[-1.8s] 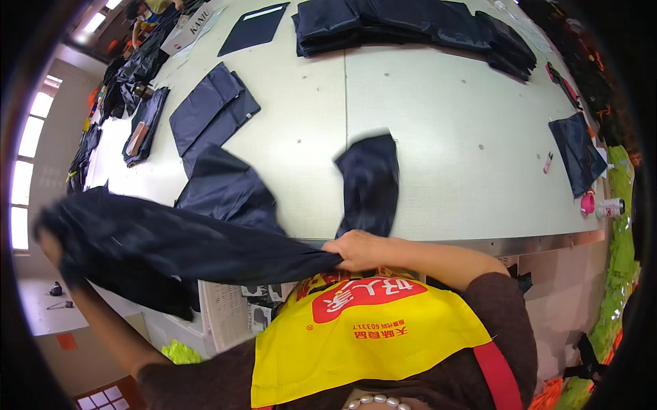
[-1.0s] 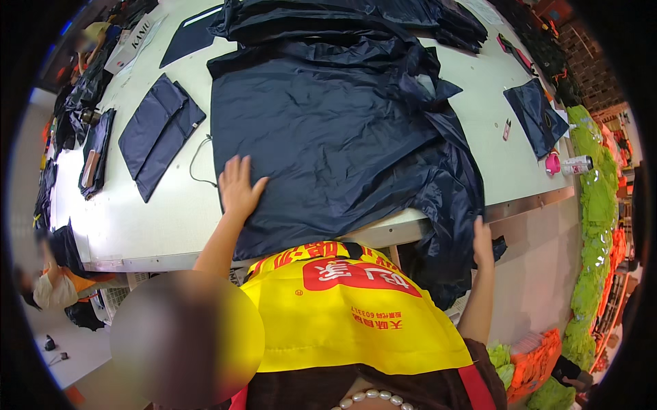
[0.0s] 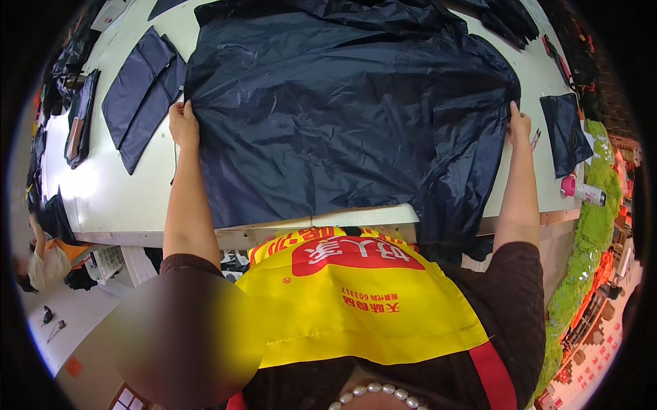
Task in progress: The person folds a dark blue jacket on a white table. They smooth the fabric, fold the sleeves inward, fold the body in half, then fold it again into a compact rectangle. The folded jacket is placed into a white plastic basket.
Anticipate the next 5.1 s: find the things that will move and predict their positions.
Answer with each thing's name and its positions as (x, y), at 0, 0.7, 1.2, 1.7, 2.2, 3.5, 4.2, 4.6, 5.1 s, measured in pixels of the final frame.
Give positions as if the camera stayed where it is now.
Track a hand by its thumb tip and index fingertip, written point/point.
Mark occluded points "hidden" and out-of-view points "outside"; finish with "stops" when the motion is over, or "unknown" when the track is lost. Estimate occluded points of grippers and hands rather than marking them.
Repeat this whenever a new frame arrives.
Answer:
dark blue jacket: (344, 118) (336, 123) (327, 83) (319, 83) (346, 93) (363, 124) (330, 128) (327, 130) (323, 142)
left hand: (188, 101)/(181, 105) (295, 235)/(286, 199) (249, 148)/(241, 134) (201, 19)/(199, 25) (248, 100)/(231, 74) (413, 222)/(431, 202) (231, 202)/(218, 189) (203, 164)/(208, 152) (207, 220)/(212, 205)
right hand: (514, 98)/(522, 109) (396, 206)/(412, 177) (409, 119)/(410, 100) (420, 9)/(436, 9) (462, 95)/(481, 79) (487, 251)/(492, 234) (414, 216)/(412, 196) (416, 216)/(412, 196) (421, 230)/(422, 205)

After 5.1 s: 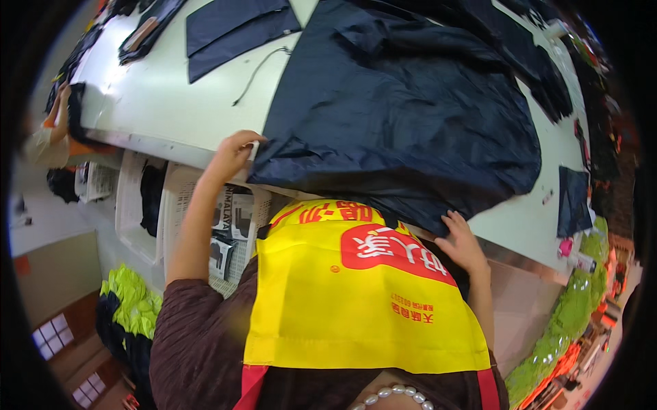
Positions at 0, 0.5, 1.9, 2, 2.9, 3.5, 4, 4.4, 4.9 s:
dark blue jacket: (395, 123) (412, 124) (394, 123) (393, 121) (400, 127) (400, 130) (406, 127) (404, 129) (398, 142)
left hand: (252, 152)/(266, 139) (269, 124)/(275, 117) (288, 203)/(294, 196) (277, 182)/(281, 172) (266, 150)/(258, 142) (276, 161)/(280, 147) (250, 190)/(271, 168) (254, 183)/(263, 171) (260, 115)/(256, 111)
right hand: (445, 235)/(450, 214) (507, 185)/(505, 182) unknown

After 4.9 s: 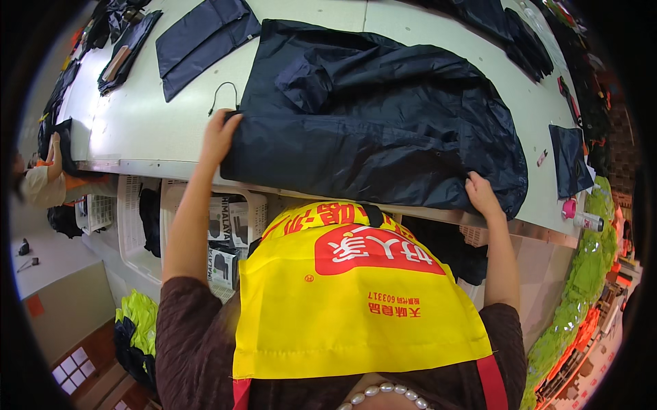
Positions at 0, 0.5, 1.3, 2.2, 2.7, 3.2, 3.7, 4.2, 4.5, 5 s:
dark blue jacket: (375, 123) (379, 119) (384, 109) (386, 106) (386, 88) (369, 87) (367, 88) (358, 88) stops
left hand: (236, 117)/(233, 115) (300, 157)/(294, 128) (325, 54)/(311, 44) (341, 51)/(334, 32) (457, 93)/(457, 66) (408, 112)/(417, 94) (258, 16)/(265, 12) (247, 43)/(254, 58) (274, 14)/(269, 24) (270, 24)/(274, 36)
right hand: (470, 178)/(469, 176) (435, 183)/(456, 162) (469, 74)/(470, 70) (498, 68)/(508, 73) outside (409, 71)/(405, 53) (441, 104)/(458, 84) (446, 84)/(457, 75) (416, 84)/(434, 62) (415, 86)/(435, 62)

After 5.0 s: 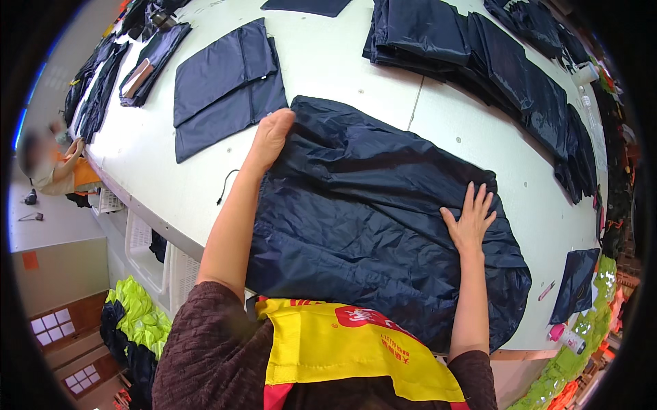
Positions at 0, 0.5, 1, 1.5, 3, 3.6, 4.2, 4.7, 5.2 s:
dark blue jacket: (380, 220) (394, 229) (385, 232) (360, 283) (389, 242) (375, 243) (374, 237) (373, 238) (379, 244)
left hand: (292, 111)/(296, 122) (304, 108)/(291, 100) (293, 118)/(294, 105) (239, 256)/(244, 252) (280, 233)/(287, 209) (314, 183)/(312, 163) (331, 175)/(333, 164) (320, 160)/(320, 162) (227, 170)/(223, 176)
right hand: (444, 209)/(475, 183) (478, 242)/(506, 231) (495, 211)/(500, 198) (449, 327)/(447, 314) (318, 278)/(321, 237) (320, 205)/(343, 192) (348, 186)/(353, 187) (357, 179)/(359, 185) (333, 216)/(336, 202)

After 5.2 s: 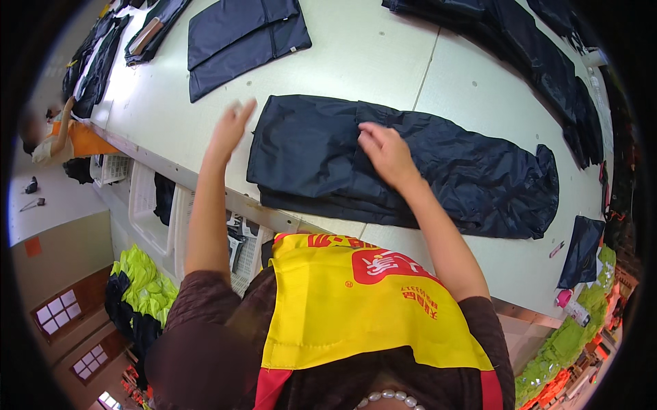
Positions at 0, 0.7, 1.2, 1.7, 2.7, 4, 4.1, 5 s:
dark blue jacket: (406, 169) (441, 174) (444, 178) (453, 168) (439, 177) (485, 200) (483, 198) (426, 161)
folded dark blue garment: (433, 5) (433, 5) (433, 5) outside (385, 48) (401, 170) (405, 170) hidden
left hand: (249, 98)/(242, 108) (341, 150)/(329, 139) (405, 173)/(393, 164) (409, 178)/(397, 169) (410, 222)/(403, 176) (420, 197)/(426, 159) (424, 200)/(430, 162) (433, 196)/(426, 156)
right hand: (361, 137)/(362, 127) (339, 201)/(338, 181) (423, 20)/(418, 26) (423, 4)/(420, 13) (420, 61)/(416, 59) (551, 191)/(548, 192) (556, 207)/(560, 214) (347, 185)/(370, 167)

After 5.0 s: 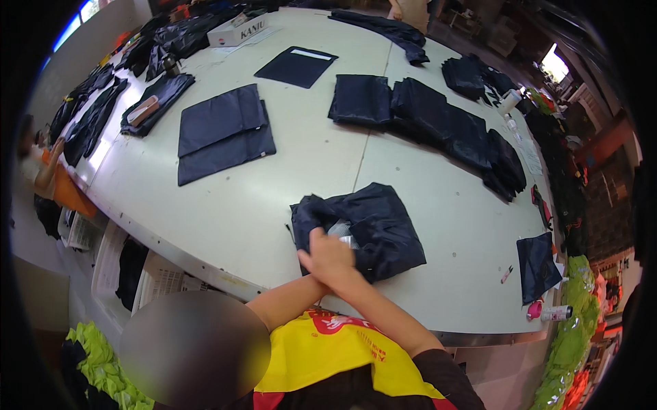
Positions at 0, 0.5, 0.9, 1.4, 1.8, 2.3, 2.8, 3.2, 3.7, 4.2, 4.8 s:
dark blue jacket: (361, 231) (351, 224) (341, 238) (339, 243) (338, 241) (353, 246) (344, 250) (343, 267) (361, 268) (432, 272) (412, 273)
flat dark blue zip pouch: (220, 120) (220, 120) (220, 120) (220, 120) (220, 120) (220, 120) (220, 120) (219, 125) (252, 158) (309, 228) (306, 230)
left hand: (373, 260)/(362, 231) (356, 323)/(372, 307) (353, 267)/(363, 238) (321, 271)/(340, 257) (295, 264)/(326, 254) (323, 258)/(331, 254) (335, 263)/(334, 260) (242, 133)/(244, 122) (262, 181)/(266, 177) (326, 257)/(323, 248) (322, 256)/(321, 250)
right hand: (304, 254)/(320, 238) (339, 283)/(340, 281) (391, 269)/(388, 261) (361, 237)/(368, 240) (368, 233)/(389, 203) (369, 243)/(380, 234) (331, 267)/(365, 239) (342, 288)/(363, 252) (358, 283)/(378, 256) (434, 273)/(441, 261) (411, 271)/(419, 254)

